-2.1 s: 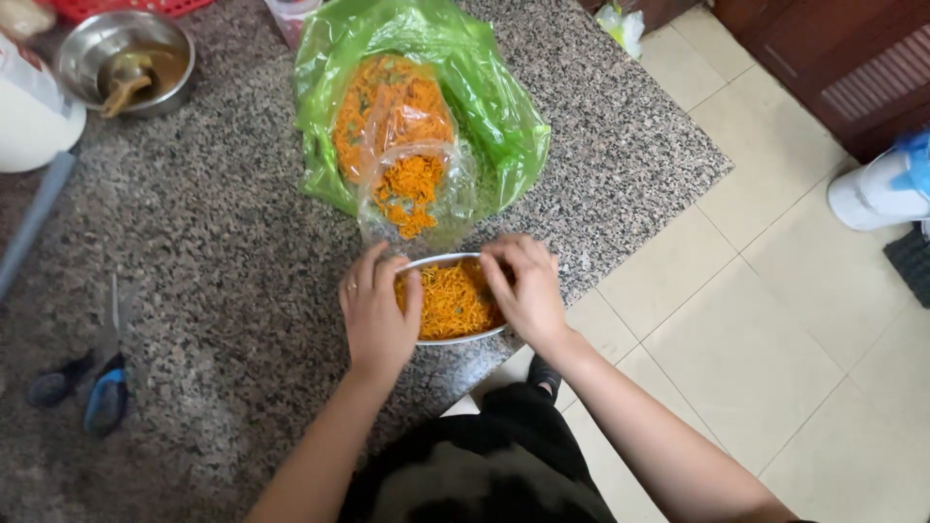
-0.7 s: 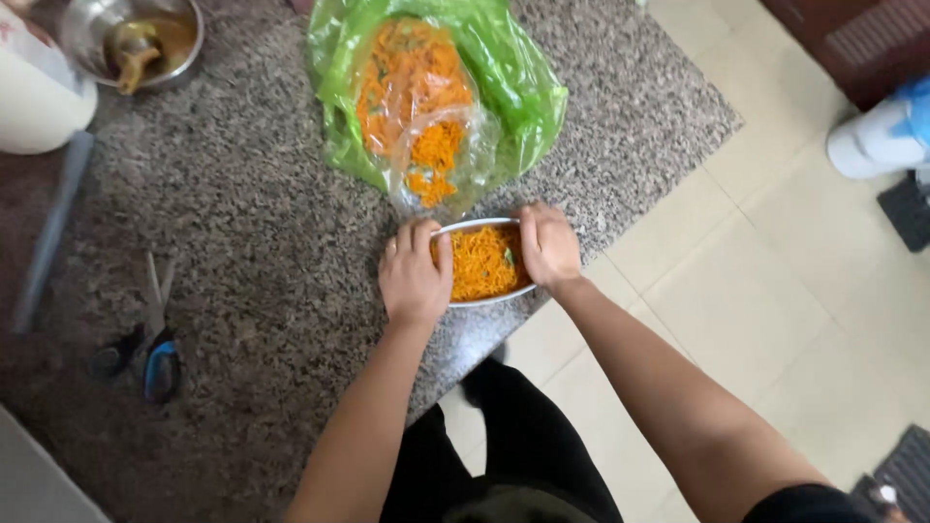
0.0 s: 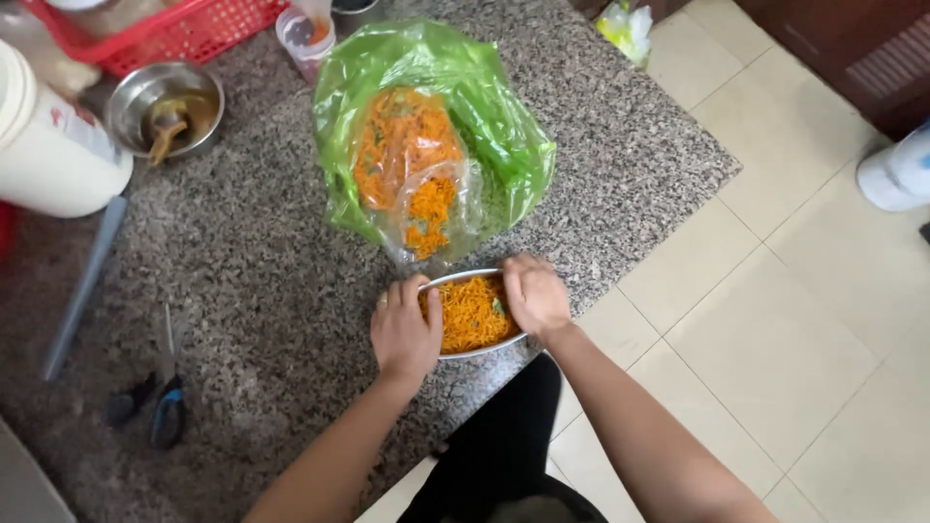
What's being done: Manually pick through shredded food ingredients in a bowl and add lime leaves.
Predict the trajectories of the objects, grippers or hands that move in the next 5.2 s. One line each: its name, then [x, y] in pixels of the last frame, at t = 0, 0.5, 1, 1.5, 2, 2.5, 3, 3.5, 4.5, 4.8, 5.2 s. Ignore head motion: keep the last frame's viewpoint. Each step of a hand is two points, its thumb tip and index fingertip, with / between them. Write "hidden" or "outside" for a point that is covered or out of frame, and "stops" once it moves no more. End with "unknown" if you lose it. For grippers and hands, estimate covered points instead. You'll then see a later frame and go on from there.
handful of orange shredded food: [426, 243] [426, 243] [426, 243] [433, 249] [429, 242] [440, 311] [417, 325] [431, 323] [419, 334] [413, 338] [406, 340]
left hand: [436, 293]/[424, 286] [425, 273]/[434, 262] [411, 255]/[408, 235] [438, 270]/[447, 247] [449, 261]/[450, 239] [463, 334]/[477, 301] [449, 345]/[451, 315] [450, 337]/[464, 306] [444, 348]/[445, 339] [443, 340]/[441, 334] [444, 337]/[443, 334]
right hand: [507, 268]/[509, 283] [505, 259]/[506, 275] [510, 268]/[512, 286] [502, 268]/[507, 283] [502, 269]/[508, 282] [518, 268]/[512, 277] [547, 337]/[541, 335] [491, 344]/[496, 337] [499, 342]/[500, 337] [494, 343]/[495, 338] [485, 346]/[483, 342]

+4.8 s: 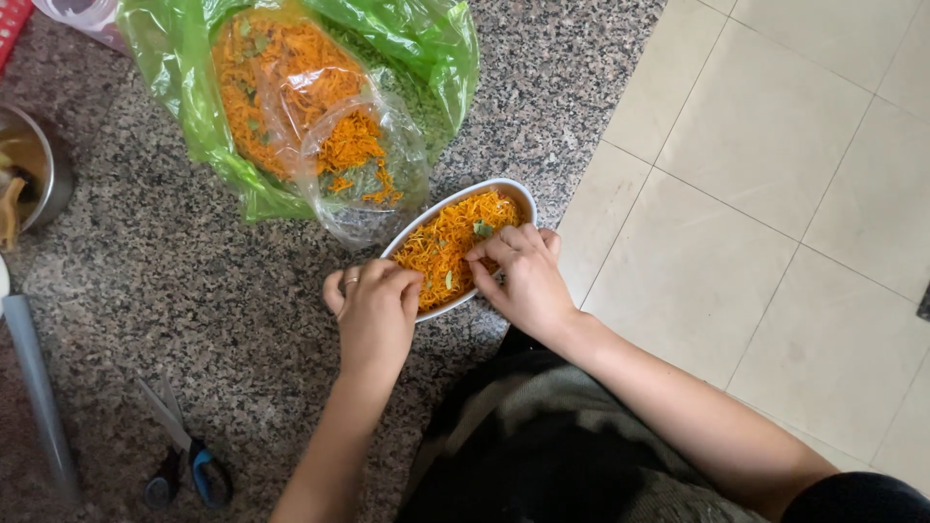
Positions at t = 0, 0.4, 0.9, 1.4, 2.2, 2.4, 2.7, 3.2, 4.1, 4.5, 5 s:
handful of orange shredded food: [407, 285] [398, 289] [407, 279] [397, 288] [415, 288] [419, 286] [402, 286] [391, 280] [396, 287] [381, 291] [414, 281]
left hand: [420, 283]/[416, 278] [416, 282]/[415, 279] [430, 254]/[435, 250] [420, 268]/[426, 259] [450, 265]/[450, 257] [450, 266]/[454, 257] [436, 255]/[438, 247] [405, 270]/[404, 264] [408, 287]/[402, 285] [391, 284]/[383, 290] [434, 278]/[425, 272]
right hand: [473, 269]/[473, 263] [461, 276]/[458, 273] [461, 257]/[459, 251] [472, 245]/[470, 243] [456, 269]/[459, 262] [458, 269]/[466, 268] [462, 256]/[466, 258] [469, 252]/[473, 252] [484, 255]/[482, 251] [482, 262]/[480, 258] [476, 262]/[476, 257]

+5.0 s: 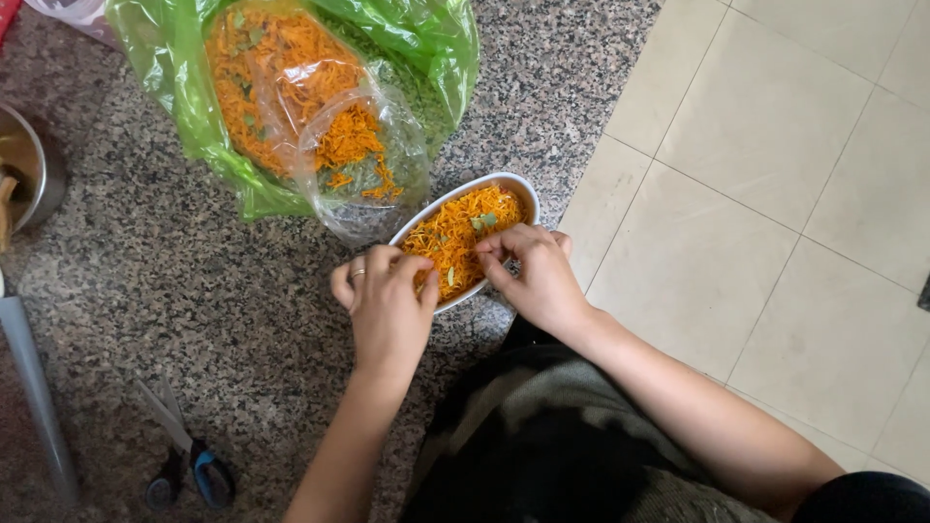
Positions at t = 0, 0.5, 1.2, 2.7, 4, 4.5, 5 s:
handful of orange shredded food: [416, 279] [416, 279] [415, 286] [424, 297] [420, 289] [429, 290] [421, 286]
left hand: [436, 276]/[427, 270] [434, 269]/[424, 270] [432, 267]/[429, 271] [443, 288]/[442, 289] [434, 277]/[435, 272] [447, 282]/[449, 275] [454, 262]/[454, 259]
right hand: [479, 259]/[479, 254] [483, 257]/[482, 251] [457, 272]/[458, 271] [452, 289]/[461, 288] [492, 252]/[492, 241] [480, 254]/[487, 248] [464, 266]/[471, 259]

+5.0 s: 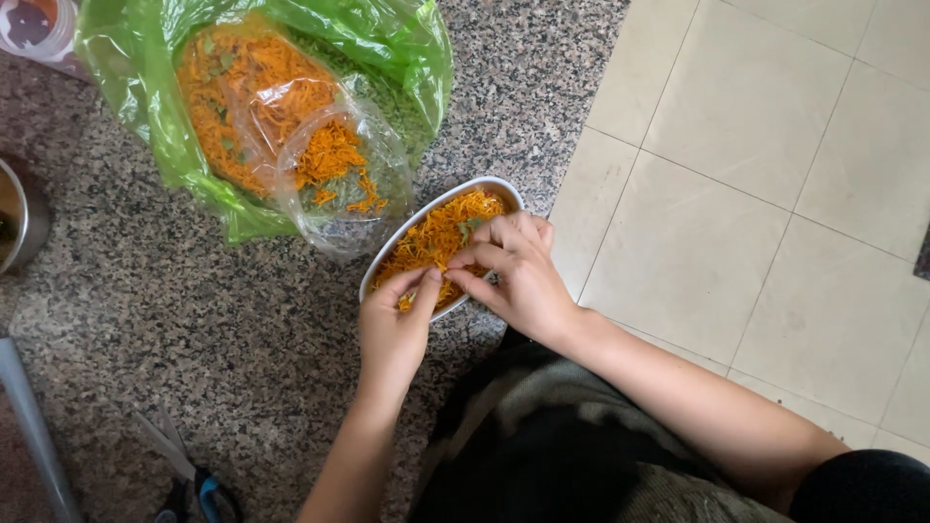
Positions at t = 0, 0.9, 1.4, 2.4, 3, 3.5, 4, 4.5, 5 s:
right hand: [449, 274]/[456, 267] [446, 276]/[452, 270] [443, 281]/[454, 283] [449, 273]/[449, 275] [444, 277]/[449, 278] [446, 276]/[449, 287] [450, 268]/[451, 293] [451, 260]/[465, 281] [445, 272]/[448, 280]

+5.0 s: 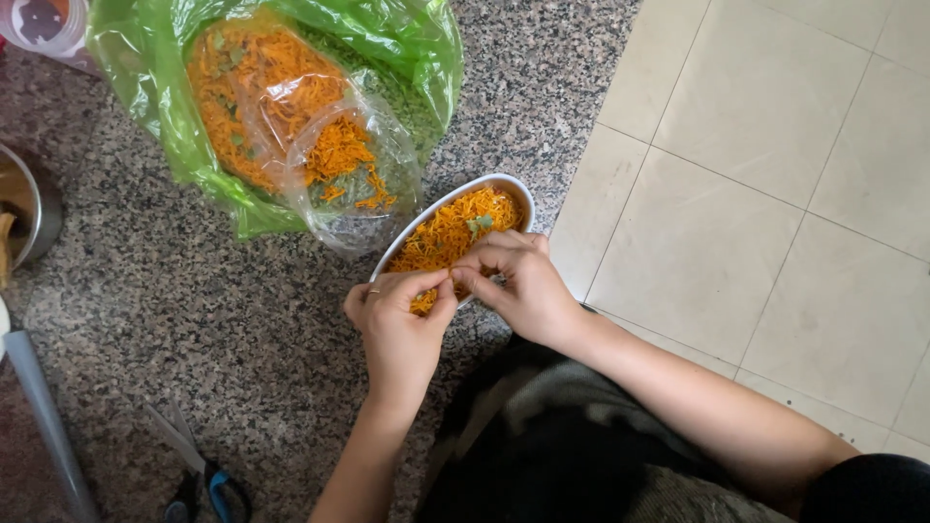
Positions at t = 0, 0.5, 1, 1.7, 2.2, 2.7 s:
pinch of lime leaves and shreds: hidden hidden hidden [311, 190] [324, 192] [428, 253]
left hand: [448, 286]/[447, 274] [454, 285]/[449, 271] [417, 280]/[428, 267] [338, 200]/[311, 179] [342, 191]/[331, 185] [426, 253]/[426, 239]
right hand: [454, 272]/[456, 280] [458, 272]/[449, 276] [467, 258]/[467, 255] [476, 260]/[475, 253] [477, 253]/[475, 249] [458, 264]/[460, 257]

